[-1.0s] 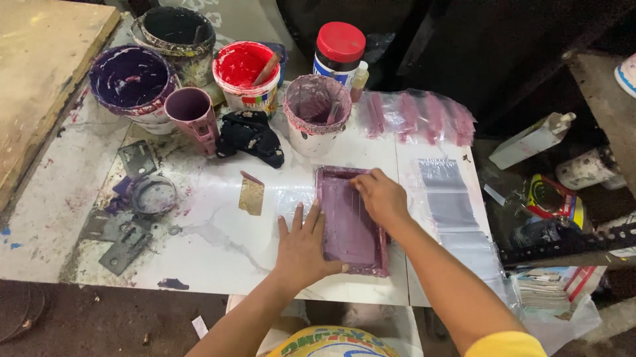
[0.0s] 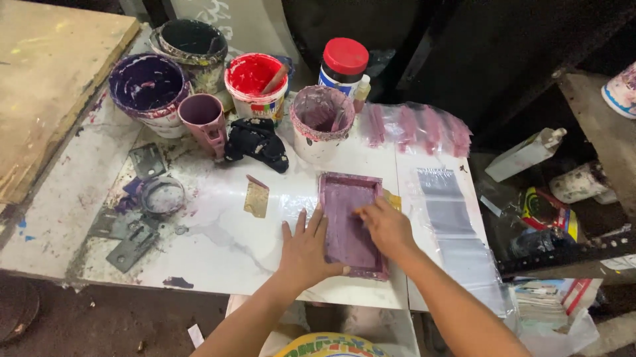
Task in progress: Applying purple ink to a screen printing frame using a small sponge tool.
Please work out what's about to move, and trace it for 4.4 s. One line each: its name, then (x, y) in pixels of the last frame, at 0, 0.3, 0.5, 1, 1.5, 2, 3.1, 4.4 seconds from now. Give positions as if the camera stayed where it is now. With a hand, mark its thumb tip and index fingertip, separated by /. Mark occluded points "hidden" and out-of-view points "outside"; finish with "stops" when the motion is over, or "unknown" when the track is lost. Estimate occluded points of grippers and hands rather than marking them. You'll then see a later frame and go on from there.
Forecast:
small yellow sponge squeegee: hidden (351, 189) (351, 207) (349, 258) (349, 259) (349, 259) (354, 262) (354, 262)
left hand: (349, 269)/(325, 220) (350, 268)/(325, 219) (350, 267)/(325, 218) (349, 269)/(325, 216) (349, 273)/(325, 219) (348, 275)/(325, 216) (312, 230)/(302, 211) (332, 215)/(318, 217)
right hand: (361, 217)/(362, 215) (353, 192)/(354, 192) (353, 216)/(354, 216) (356, 264)/(350, 257) (350, 189)/(350, 188) (357, 269)/(349, 260) (403, 243)/(405, 228) (399, 240)/(399, 232)

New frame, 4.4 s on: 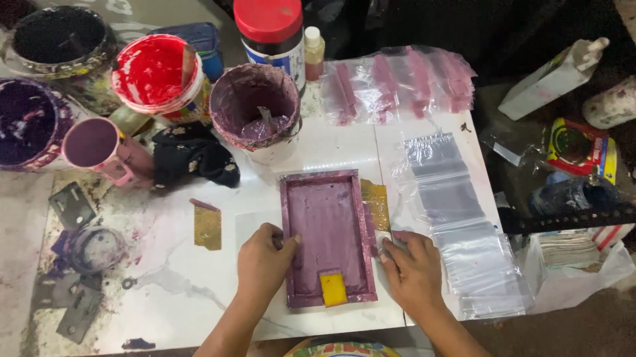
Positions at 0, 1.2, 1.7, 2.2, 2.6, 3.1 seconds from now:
purple-stained screen printing frame: (327, 238) (326, 236) (281, 256) (283, 264) (289, 255) (286, 250)
small yellow sponge squeegee: (333, 289) (326, 290) (288, 315) (289, 318) (298, 308) (297, 304)
left hand: (296, 240)/(282, 240) (287, 240)/(285, 243) (237, 265)/(236, 268) (239, 272)/(239, 278) (248, 262)/(245, 268) (248, 260)/(244, 263)
right hand: (384, 254)/(384, 241) (384, 259)/(383, 247) (394, 254)/(393, 236) (395, 252)/(394, 237) (396, 251)/(402, 235) (395, 250)/(400, 238)

